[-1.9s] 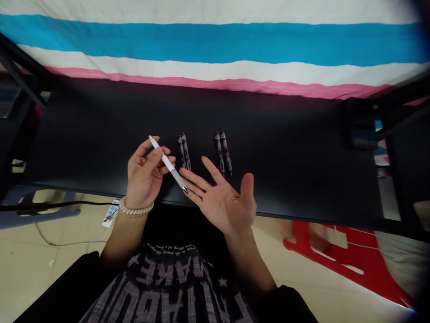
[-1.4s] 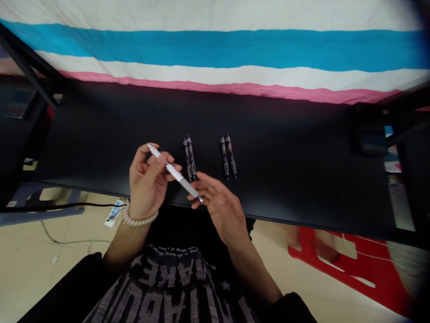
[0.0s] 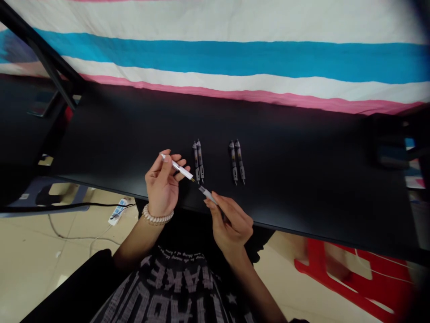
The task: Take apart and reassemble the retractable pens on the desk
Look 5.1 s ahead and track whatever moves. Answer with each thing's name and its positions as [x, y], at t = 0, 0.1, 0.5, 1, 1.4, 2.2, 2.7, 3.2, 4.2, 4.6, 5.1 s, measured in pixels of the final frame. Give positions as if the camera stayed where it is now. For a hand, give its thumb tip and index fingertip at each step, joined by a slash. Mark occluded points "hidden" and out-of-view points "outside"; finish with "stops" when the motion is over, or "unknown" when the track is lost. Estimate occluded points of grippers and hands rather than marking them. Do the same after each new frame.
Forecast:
white retractable pen: [188, 176] [195, 180] [195, 179] [195, 180] [193, 180] [195, 186] [229, 159] stops
dark patterned retractable pen: [200, 161] [200, 161] [200, 161] [200, 161] [200, 161] [200, 161] [200, 161] [202, 162] [196, 175] [194, 174] [193, 178]
left hand: [174, 156]/[174, 152] [180, 159]/[180, 155] [182, 161]/[180, 157] [183, 162]/[182, 158] [185, 163]/[183, 158] [184, 155]/[191, 156] [199, 172]/[205, 162] [193, 166]/[197, 158] [180, 156]/[181, 155] [172, 153]/[174, 152] [179, 157]/[180, 156]
right hand: [211, 202]/[211, 192] [212, 201]/[211, 191] [209, 195]/[208, 185] [209, 199]/[211, 189] [210, 199]/[206, 195] [204, 204]/[202, 201] [220, 181]/[221, 174] [206, 180]/[204, 177] [212, 191]/[211, 185] [215, 193]/[215, 187] [210, 194]/[203, 192]

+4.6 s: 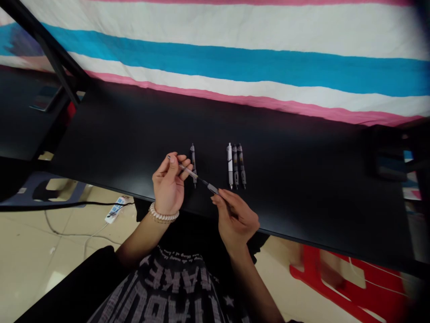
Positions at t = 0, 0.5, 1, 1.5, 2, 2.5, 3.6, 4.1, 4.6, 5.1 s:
dark patterned retractable pen: [193, 164] [193, 164] [193, 164] [193, 164] [193, 164] [193, 164] [191, 181] [195, 179] [192, 178] [195, 181]
dark patterned retractable pen: [196, 177] [196, 181] [194, 181] [196, 184] [186, 192] [193, 192] [228, 169] stops
left hand: [175, 155]/[176, 154] [181, 159]/[182, 158] [182, 160]/[182, 159] [186, 164]/[186, 160] [175, 162]/[182, 161] [189, 158]/[200, 158] [188, 162]/[188, 159] [184, 159]/[183, 157] [177, 156]/[177, 155] [183, 160]/[183, 159]
right hand: [216, 196]/[216, 191] [211, 197]/[205, 195] [210, 196]/[208, 191] [209, 194]/[202, 199] [197, 204]/[189, 208] [198, 209]/[191, 203] [197, 199]/[191, 187] [203, 197]/[204, 187] [210, 200]/[207, 191] [208, 197]/[208, 189]

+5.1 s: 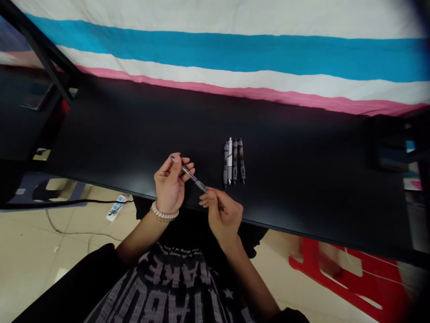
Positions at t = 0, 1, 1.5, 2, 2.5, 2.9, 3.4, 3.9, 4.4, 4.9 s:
white retractable pen: [230, 160] [230, 160] [230, 160] [218, 157] [218, 163] stops
dark patterned retractable pen: [192, 177] [180, 177] [217, 165] [214, 156] [213, 156] [211, 152] [209, 159] stops
dark patterned retractable pen: [226, 164] [226, 164] [226, 164] [216, 159] [214, 164] stops
dark patterned retractable pen: [235, 161] [235, 161] [235, 161] [223, 158] [223, 164] stops
dark patterned retractable pen: [242, 161] [242, 161] [241, 156] [228, 157] [239, 166] [236, 166] [238, 169] [219, 174] [206, 170] [197, 171]
left hand: [179, 156]/[180, 154] [169, 150]/[181, 150] [212, 160]/[211, 146] [223, 175]/[228, 154] [224, 191]/[230, 159] [224, 194]/[228, 162] [224, 201]/[230, 163] [209, 154]/[209, 153] [195, 154]/[195, 154] [185, 155]/[186, 154]
right hand: [205, 193]/[205, 185] [215, 201]/[211, 200] [232, 169]/[234, 159] [222, 171]/[220, 165] [229, 179]/[223, 174] [229, 181]/[223, 176] [233, 185]/[227, 180] [227, 192]/[217, 187] [220, 190]/[222, 180] [213, 187]/[214, 180]

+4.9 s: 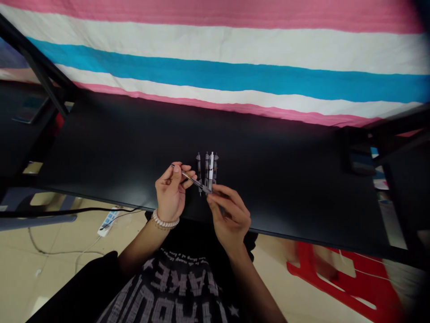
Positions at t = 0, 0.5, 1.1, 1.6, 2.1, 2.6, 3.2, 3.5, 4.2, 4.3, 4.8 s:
dark patterned retractable pen: [215, 172] [215, 172] [215, 172] [215, 172] [215, 172] [215, 172] [226, 176] [221, 180] [206, 191] [205, 189] [205, 187]
dark patterned retractable pen: [194, 181] [198, 185] [209, 190] [199, 194] [220, 186] [260, 166] stops
left hand: [182, 167]/[183, 165] [183, 168]/[184, 166] [194, 172]/[194, 170] [181, 166]/[190, 173] [196, 165]/[210, 159] [202, 176]/[204, 166] [201, 175]/[202, 170] [201, 174]/[202, 169] [200, 173]/[201, 167] [198, 172]/[198, 168] [196, 169]/[196, 166]
right hand: [209, 196]/[209, 189] [214, 199]/[212, 197] [219, 202]/[216, 197] [209, 207]/[201, 209] [228, 203]/[221, 200] [244, 182]/[253, 176] [219, 192]/[216, 190] [226, 200]/[224, 189] [218, 211]/[214, 202] [218, 210]/[215, 204] [214, 206]/[217, 197]

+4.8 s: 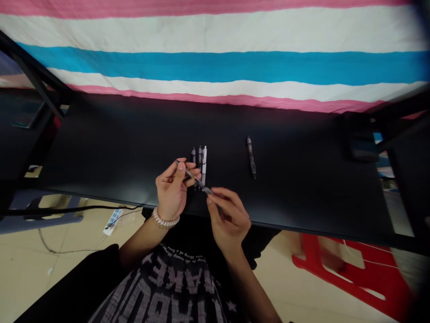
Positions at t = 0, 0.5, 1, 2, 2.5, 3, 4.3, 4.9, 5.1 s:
white retractable pen: [204, 167] [204, 167] [204, 167] [204, 167] [204, 167] [210, 167] [191, 185] stops
dark patterned retractable pen: [197, 181] [199, 180] [196, 181] [193, 192] [247, 165] stops
left hand: [186, 163]/[187, 160] [186, 159]/[187, 157] [184, 163]/[185, 161] [183, 158]/[193, 163] [185, 175]/[185, 170] [186, 177]/[188, 176] [184, 168]/[183, 164] [180, 169]/[181, 166] [180, 168]/[180, 165]
right hand: [207, 199]/[209, 190] [213, 199]/[212, 195] [210, 198]/[208, 194] [201, 208]/[195, 205] [242, 180]/[254, 174] [209, 184]/[203, 180] [207, 206]/[205, 202] [206, 206]/[203, 200] [205, 208]/[201, 202]

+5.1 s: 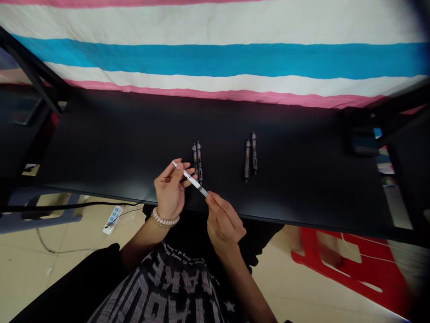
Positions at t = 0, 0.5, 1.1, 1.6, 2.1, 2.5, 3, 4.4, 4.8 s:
white retractable pen: [192, 181] [193, 181] [193, 181] [196, 181] [183, 186] [187, 185] [244, 166] stops
dark patterned retractable pen: [200, 162] [200, 162] [200, 162] [200, 162] [200, 162] [200, 162] [200, 162] [195, 182] [194, 181]
left hand: [183, 163]/[181, 160] [181, 163]/[180, 159] [182, 163]/[181, 160] [186, 162]/[184, 158] [173, 157]/[181, 164] [172, 155]/[193, 158] [197, 177]/[201, 168] [183, 165]/[184, 165] [179, 163]/[180, 162]
right hand: [208, 203]/[204, 197] [211, 199]/[211, 192] [207, 198]/[209, 187] [211, 198]/[207, 197] [195, 205]/[191, 209] [198, 206]/[193, 208] [236, 179]/[243, 177] [209, 200]/[207, 193] [209, 199]/[209, 193]

